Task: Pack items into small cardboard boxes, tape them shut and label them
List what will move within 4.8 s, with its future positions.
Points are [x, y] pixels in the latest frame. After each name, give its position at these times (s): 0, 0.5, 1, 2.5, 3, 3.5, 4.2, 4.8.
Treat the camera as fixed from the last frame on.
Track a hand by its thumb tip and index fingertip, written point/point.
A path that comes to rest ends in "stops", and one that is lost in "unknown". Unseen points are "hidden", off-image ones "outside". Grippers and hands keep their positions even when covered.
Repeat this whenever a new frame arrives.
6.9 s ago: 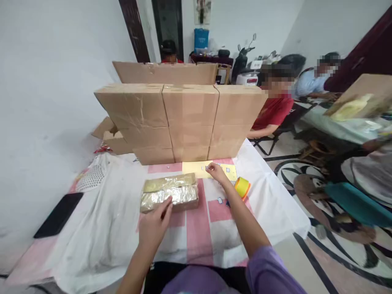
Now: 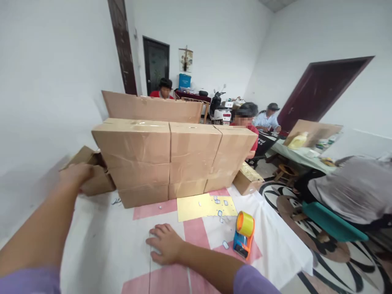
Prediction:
small cardboard box with tape-covered flaps: hidden hidden [165, 274] [203, 247] [205, 255] [205, 251] [205, 247] [209, 254]
orange tape dispenser with yellow roll: [244, 234] [244, 234] [244, 234] [244, 234] [244, 234] [244, 234] [244, 233] [257, 249]
right hand: [150, 257]/[146, 242] [153, 253]/[150, 241] [193, 274]/[196, 223] [226, 236]/[216, 222] [224, 239]/[222, 240] [227, 237]/[223, 233] [245, 231]/[241, 231] [267, 242]/[252, 238]

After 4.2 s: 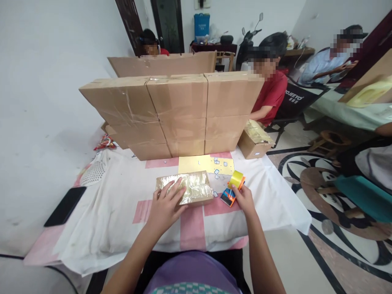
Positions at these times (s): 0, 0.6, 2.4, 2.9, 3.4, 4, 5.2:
orange tape dispenser with yellow roll: [233, 188] [239, 200] hidden [243, 190] [241, 187] stops
left hand: [184, 203]/[187, 188] [195, 207]/[197, 194] unknown
right hand: [232, 185]/[231, 186] [248, 195]/[236, 191] unknown

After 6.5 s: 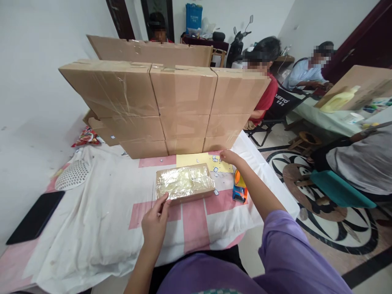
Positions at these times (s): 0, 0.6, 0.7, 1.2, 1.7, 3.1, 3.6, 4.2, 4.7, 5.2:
small cardboard box with tape-covered flaps: [184, 183] [178, 182] [178, 182] [176, 181] stops
small blue-edged white label: hidden [224, 156] [223, 154] [212, 179] [209, 180] [204, 191] [205, 189] [220, 183] [220, 186] hidden
left hand: [169, 201]/[167, 195] [160, 199]/[157, 192] [162, 199]/[158, 192] [154, 197]/[151, 192] [157, 196]/[152, 191] [157, 189]/[151, 186] stops
right hand: [220, 159]/[220, 160] [225, 156]/[223, 156] [226, 155]/[225, 155] [213, 178]/[212, 178] [210, 179]/[206, 177] [206, 194]/[204, 191] [206, 190]/[203, 190] [221, 180]/[219, 191] [220, 183]/[220, 194] [217, 186]/[217, 196]

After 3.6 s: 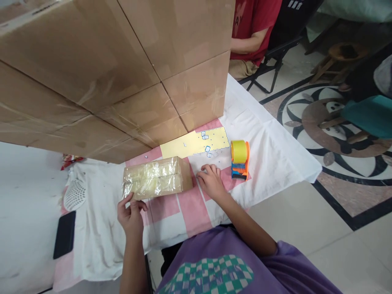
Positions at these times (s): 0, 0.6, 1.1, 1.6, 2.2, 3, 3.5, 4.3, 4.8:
small cardboard box with tape-covered flaps: [157, 178] [157, 178] [157, 178] [156, 180] [153, 189] [153, 196] [153, 196] [153, 178] [152, 179]
small blue-edged white label: [198, 176] [204, 173] [205, 176] hidden hidden [200, 185] [197, 189] [184, 169] [183, 172]
left hand: [135, 199]/[132, 195] [135, 200]/[132, 194] [135, 201]/[133, 194] [137, 201]/[136, 191] [136, 211]/[133, 201] [203, 191]/[201, 184] [192, 195]/[189, 185] [126, 187]/[124, 184] [126, 186]/[126, 182]
right hand: [199, 176]/[196, 177] [204, 170]/[207, 181] [204, 173]/[209, 184] [205, 174]/[209, 183] unknown

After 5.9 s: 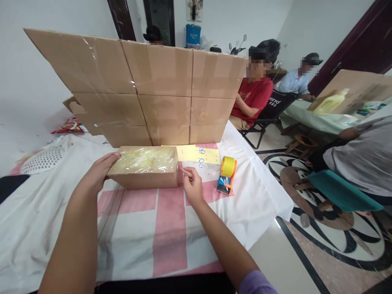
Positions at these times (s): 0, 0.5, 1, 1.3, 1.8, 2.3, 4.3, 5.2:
small cardboard box with tape-covered flaps: [146, 166] [145, 166] [145, 165] [145, 164] [147, 176] [263, 131] hidden [142, 176]
left hand: [122, 154]/[121, 156] [122, 153]/[122, 155] [121, 153]/[120, 155] [119, 151]/[119, 155] [127, 153]/[130, 157] [138, 171]/[138, 174] [142, 170]/[144, 174] [109, 168]/[107, 172]
right hand: [184, 176]/[182, 171] [179, 179]/[178, 170] [178, 177]/[180, 173] [187, 171]/[194, 162] [164, 212]/[183, 162] [249, 157]/[293, 150] unknown

